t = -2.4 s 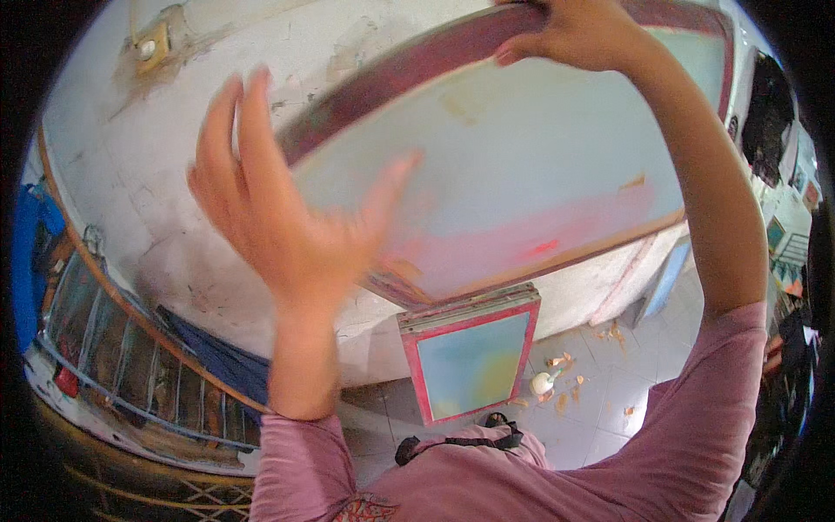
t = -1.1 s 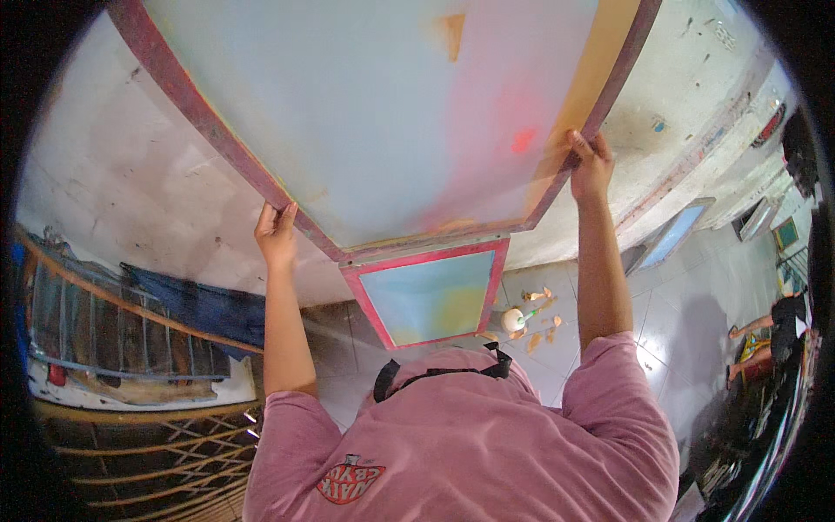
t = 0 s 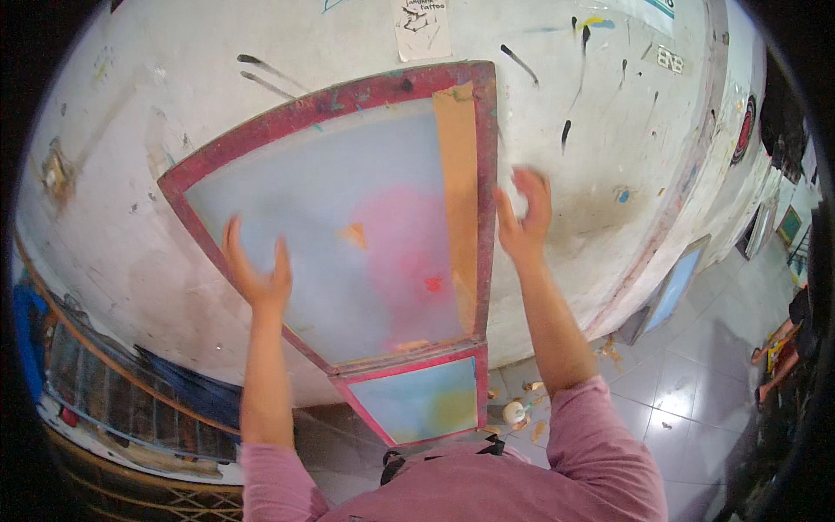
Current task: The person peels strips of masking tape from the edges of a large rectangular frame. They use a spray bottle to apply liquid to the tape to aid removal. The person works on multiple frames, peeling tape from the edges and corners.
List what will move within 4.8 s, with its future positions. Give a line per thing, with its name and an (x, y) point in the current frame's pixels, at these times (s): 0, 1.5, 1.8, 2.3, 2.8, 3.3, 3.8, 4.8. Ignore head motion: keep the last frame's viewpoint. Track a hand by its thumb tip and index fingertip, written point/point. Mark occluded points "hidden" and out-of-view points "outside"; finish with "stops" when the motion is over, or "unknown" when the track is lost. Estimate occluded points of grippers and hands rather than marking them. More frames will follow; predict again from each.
left hand: (280, 243)/(239, 224) (396, 116)/(378, 68) stops
right hand: (496, 193)/(515, 174) (474, 99)/(474, 85) (471, 107)/(473, 95) (464, 94)/(468, 83) (449, 110)/(457, 99) (478, 87)/(481, 77) (480, 85)/(474, 75) (479, 89)/(474, 86)

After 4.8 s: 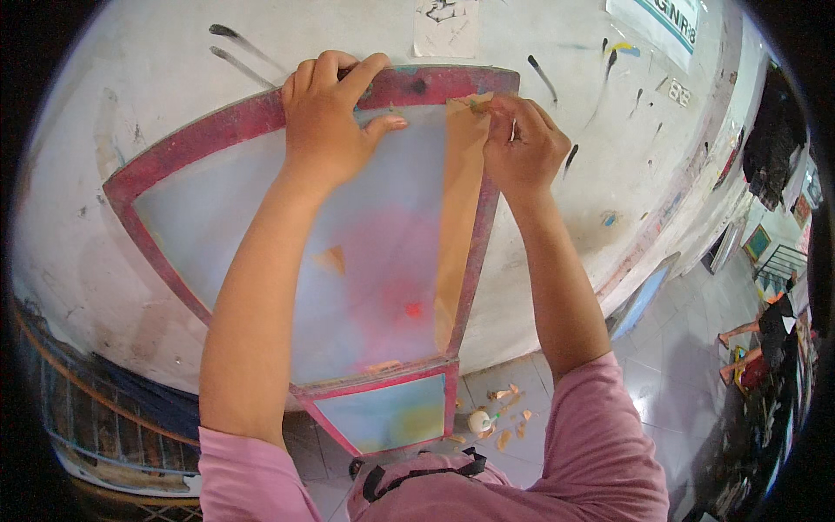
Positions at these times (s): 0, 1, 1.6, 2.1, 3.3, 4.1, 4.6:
left hand: (397, 121)/(388, 61) (503, 271)/(502, 210) (418, 78)/(404, 27) (430, 76)/(418, 26) stops
right hand: (500, 103)/(496, 99) (491, 324)/(490, 320) (502, 178)/(510, 161) (480, 112)/(481, 77) (476, 102)/(486, 56) (490, 123)/(470, 85) (489, 104)/(487, 56)

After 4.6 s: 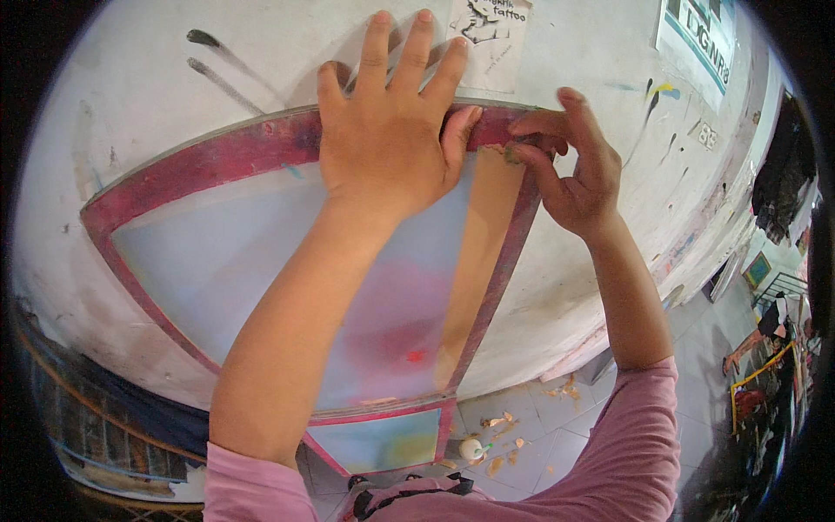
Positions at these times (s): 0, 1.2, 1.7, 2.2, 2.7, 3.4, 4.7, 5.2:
torn scrap of brown tape: (513, 153) (513, 155) (513, 240) (542, 373) hidden hidden hidden hidden
right hand: (524, 150)/(531, 93) (513, 152)/(507, 119) (513, 260)/(518, 253) (532, 368)/(544, 355) (538, 419)/(553, 408) (552, 428)/(556, 422) (325, 388)/(321, 373) (326, 388)/(323, 372)

